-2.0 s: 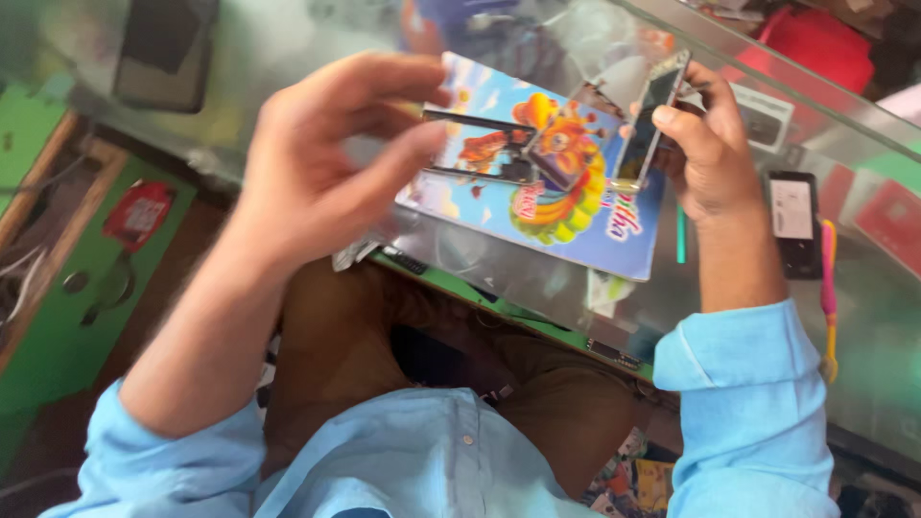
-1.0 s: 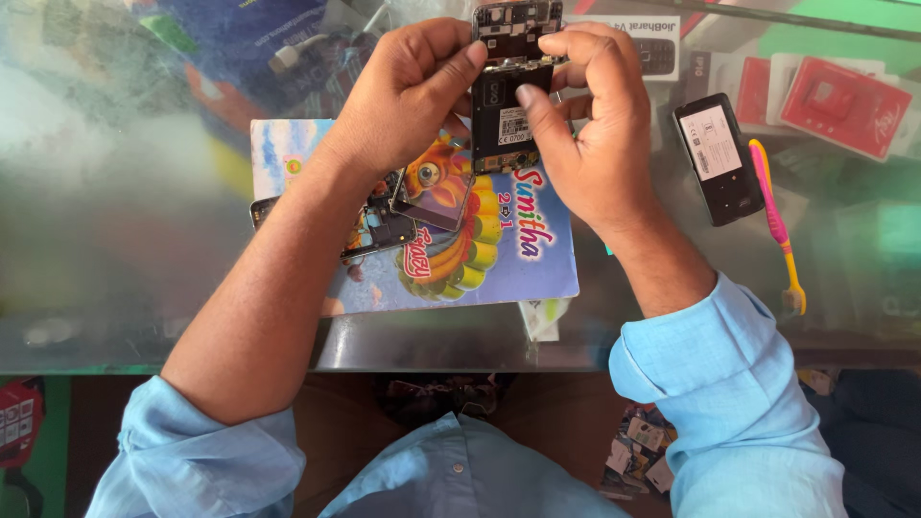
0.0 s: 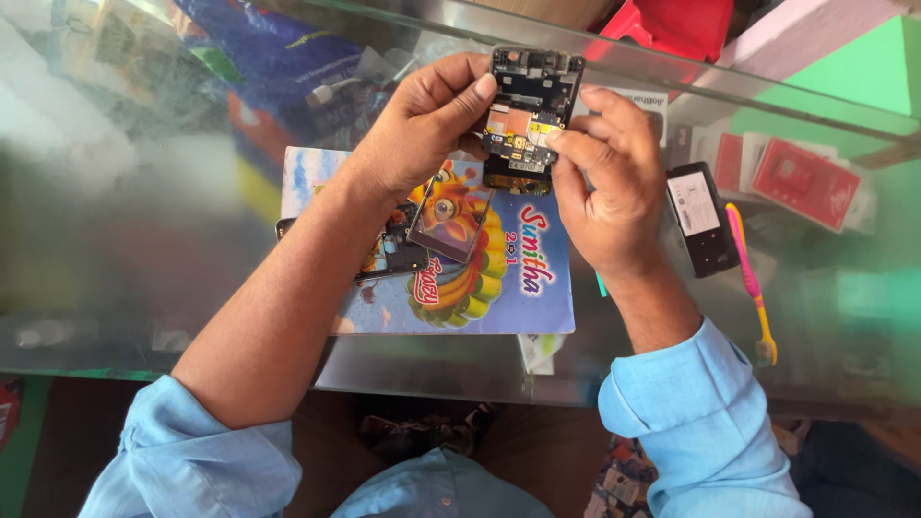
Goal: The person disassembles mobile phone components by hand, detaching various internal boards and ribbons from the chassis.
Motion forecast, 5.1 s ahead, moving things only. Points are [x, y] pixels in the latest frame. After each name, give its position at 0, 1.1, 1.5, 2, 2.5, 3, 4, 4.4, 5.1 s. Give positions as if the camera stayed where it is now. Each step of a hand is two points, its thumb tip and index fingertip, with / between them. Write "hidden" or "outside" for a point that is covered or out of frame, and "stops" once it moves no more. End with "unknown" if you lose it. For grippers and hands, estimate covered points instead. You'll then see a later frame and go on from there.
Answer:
black phone chassis with white label: [528, 115] [550, 120] [544, 126] [543, 124] [539, 120] [528, 124] [525, 124] [536, 127] [544, 123]
phone motherboard: [521, 135] [547, 143] [543, 144] [539, 135] [531, 132] [530, 133] [530, 130] [528, 135] [519, 145]
left hand: [486, 81]/[511, 79] [493, 129]/[529, 80] [519, 145]/[537, 112] [509, 127]/[532, 94] [505, 127]/[524, 91] [505, 123]/[524, 98] [499, 121]/[517, 101] [505, 128]/[524, 106] [507, 131]/[523, 112]
right hand: [560, 149]/[558, 135] [580, 147]/[578, 139] [574, 148]/[573, 142] [568, 153]/[569, 140] [556, 149]/[563, 142] [523, 161]/[551, 124] [560, 285]/[595, 232] [530, 154]/[540, 131] [530, 156]/[534, 149]

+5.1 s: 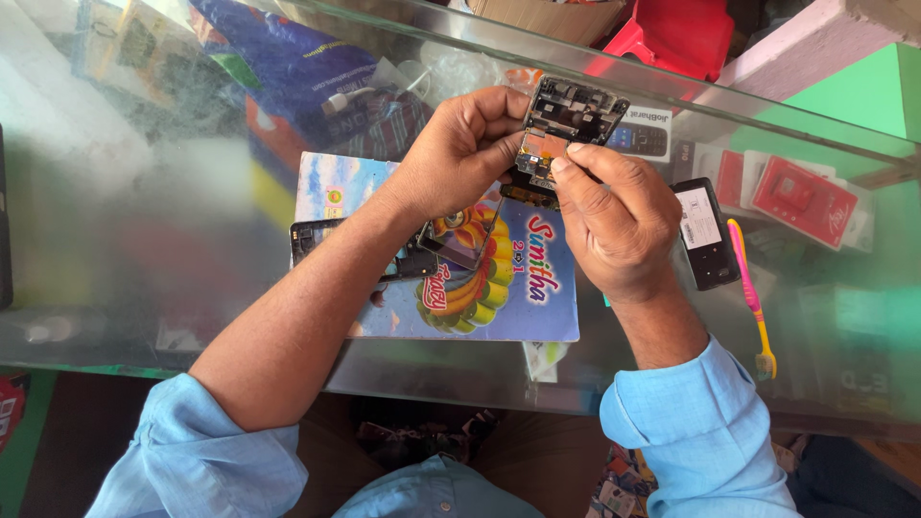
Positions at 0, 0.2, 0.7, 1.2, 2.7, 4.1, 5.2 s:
black phone chassis with white label: [564, 135] [562, 138] [558, 157] [560, 164] [573, 136] [572, 146] [566, 142]
phone motherboard: [543, 157] [542, 157] [575, 138] [593, 130] [551, 157] [557, 168] [554, 168]
left hand: [527, 142]/[545, 124] [528, 145]/[544, 126] [540, 160]/[553, 131] [545, 168]/[554, 157] [529, 151]/[550, 134] [537, 163]/[561, 131] [535, 165]/[557, 134]
right hand: [552, 168]/[559, 161] [553, 169]/[560, 163] [586, 148]/[600, 143] [605, 134]/[610, 133] [570, 177]/[570, 149] [573, 154]/[587, 145] [570, 154]/[579, 141]

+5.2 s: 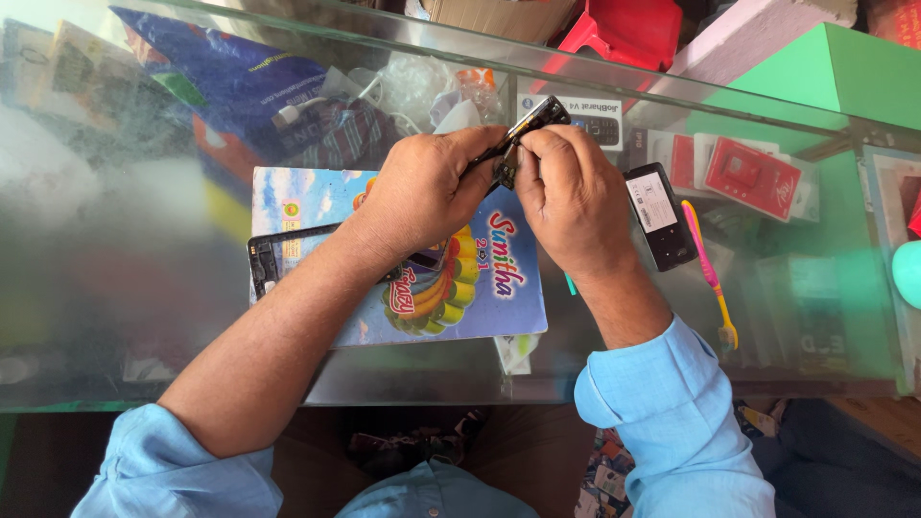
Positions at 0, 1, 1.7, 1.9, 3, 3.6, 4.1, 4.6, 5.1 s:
black phone chassis with white label: [518, 141] [514, 146] [508, 165] [505, 165] [490, 117] [497, 126] [491, 131] [500, 145] [505, 160]
phone motherboard: [508, 167] hidden hidden hidden [536, 164] [563, 159] [537, 151] [570, 109] [544, 116]
left hand: [490, 166]/[508, 133] [495, 167]/[502, 136] [495, 165]/[505, 153] [494, 161]/[506, 151] [465, 114]/[477, 97] [470, 122]/[483, 102] [468, 122]/[482, 105] [479, 138]/[493, 122] [487, 156]/[501, 144]
right hand: [523, 152]/[530, 139] [521, 149]/[528, 137] [524, 137]/[536, 129] [533, 136]/[542, 137] [545, 153]/[538, 132] [577, 143]/[563, 123] [582, 176]/[546, 127] [556, 131]/[568, 142] [552, 134]/[577, 117]

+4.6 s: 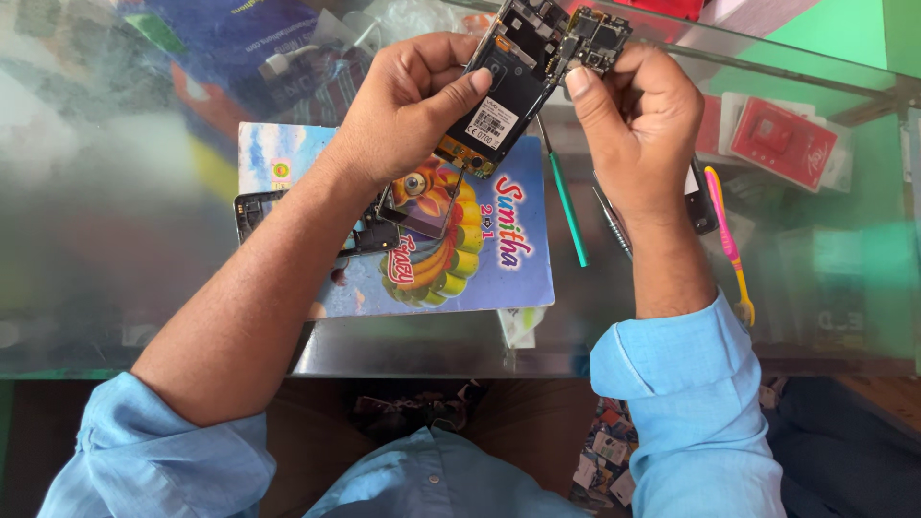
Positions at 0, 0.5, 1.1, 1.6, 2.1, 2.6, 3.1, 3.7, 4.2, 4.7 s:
black phone chassis with white label: [511, 86] [516, 105] [507, 114] [494, 113] [497, 106] [503, 107] [509, 113] stops
phone motherboard: [593, 43] [563, 52] [561, 72] [556, 83] [545, 86] [545, 88] [553, 88] [565, 86] [560, 103] [560, 96]
left hand: [487, 78]/[504, 61] [497, 100]/[513, 87] [497, 96]/[507, 91] [494, 86]/[499, 70] [491, 75]/[503, 75] [495, 83]/[495, 93] [496, 95]/[505, 96] [499, 108]/[512, 83] [495, 95]/[502, 73] [500, 103]/[508, 75]
right hand: [576, 70]/[588, 84] [571, 74]/[600, 53] [585, 70]/[597, 68] [587, 71]/[587, 64] [572, 71]/[577, 64] [572, 71]/[584, 61] [582, 71]/[591, 63] [592, 68]/[584, 61] [584, 98]/[588, 91] [584, 86]/[587, 82]

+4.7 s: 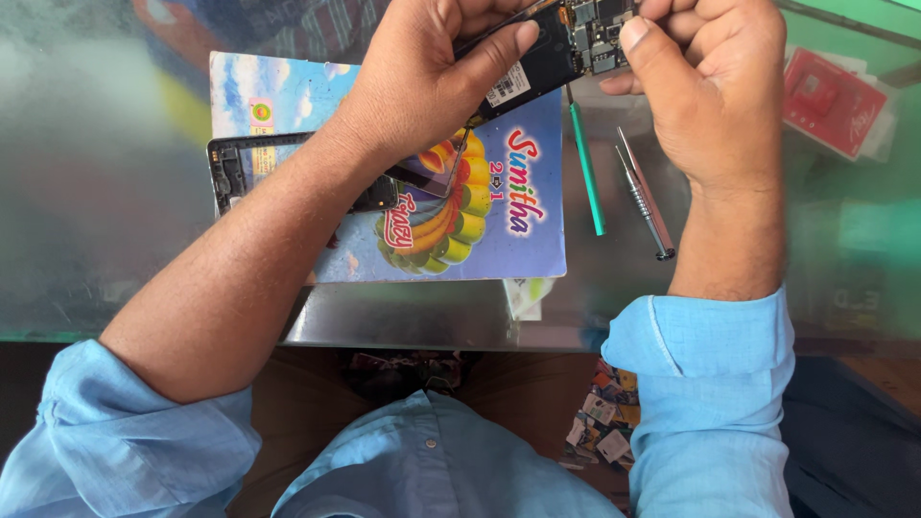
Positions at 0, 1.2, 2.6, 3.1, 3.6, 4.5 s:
black phone chassis with white label: [540, 58] [515, 25] [537, 37] [537, 40] [557, 59] [564, 66]
phone motherboard: [604, 35] [616, 15] [556, 126] [559, 123] [560, 128] [565, 131]
left hand: [530, 40]/[542, 5] outside [510, 3]/outside [505, 16]/outside [522, 46]/[538, 19] [527, 54]/[543, 30]
right hand: [635, 22]/[640, 18] outside [577, 48]/[574, 43] [581, 49]/[584, 43] [575, 26]/[588, 15] [571, 41]/outside

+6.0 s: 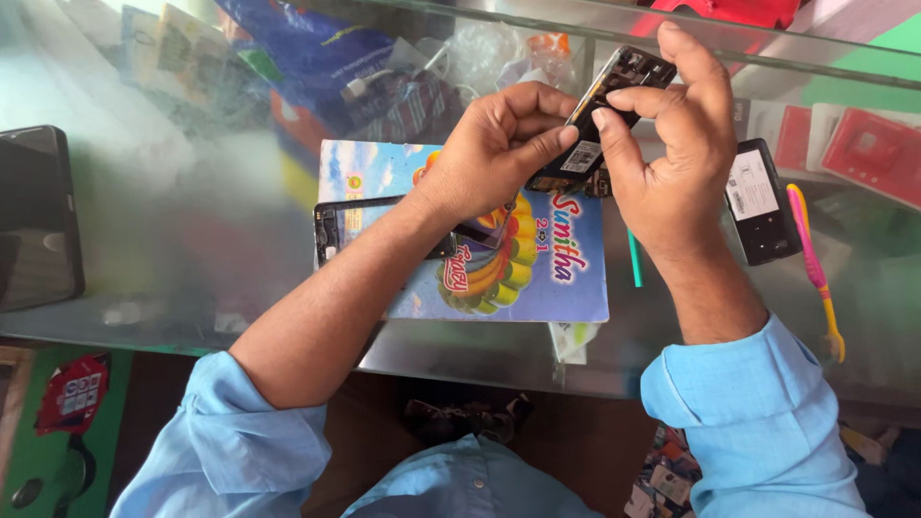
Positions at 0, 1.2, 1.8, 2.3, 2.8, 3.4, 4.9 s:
left hand: [571, 138]/[581, 118] [569, 143]/[576, 125] [560, 136]/[570, 114] [568, 140]/[576, 118] [567, 140]/[576, 120] [564, 135]/[583, 93] [560, 121]/[586, 95]
right hand: [600, 111]/[619, 104] [600, 113]/[615, 119] [586, 121]/[604, 98] [599, 111]/[610, 115] [596, 115]/[614, 120] [603, 112]/[616, 114] [797, 189]/[811, 29]

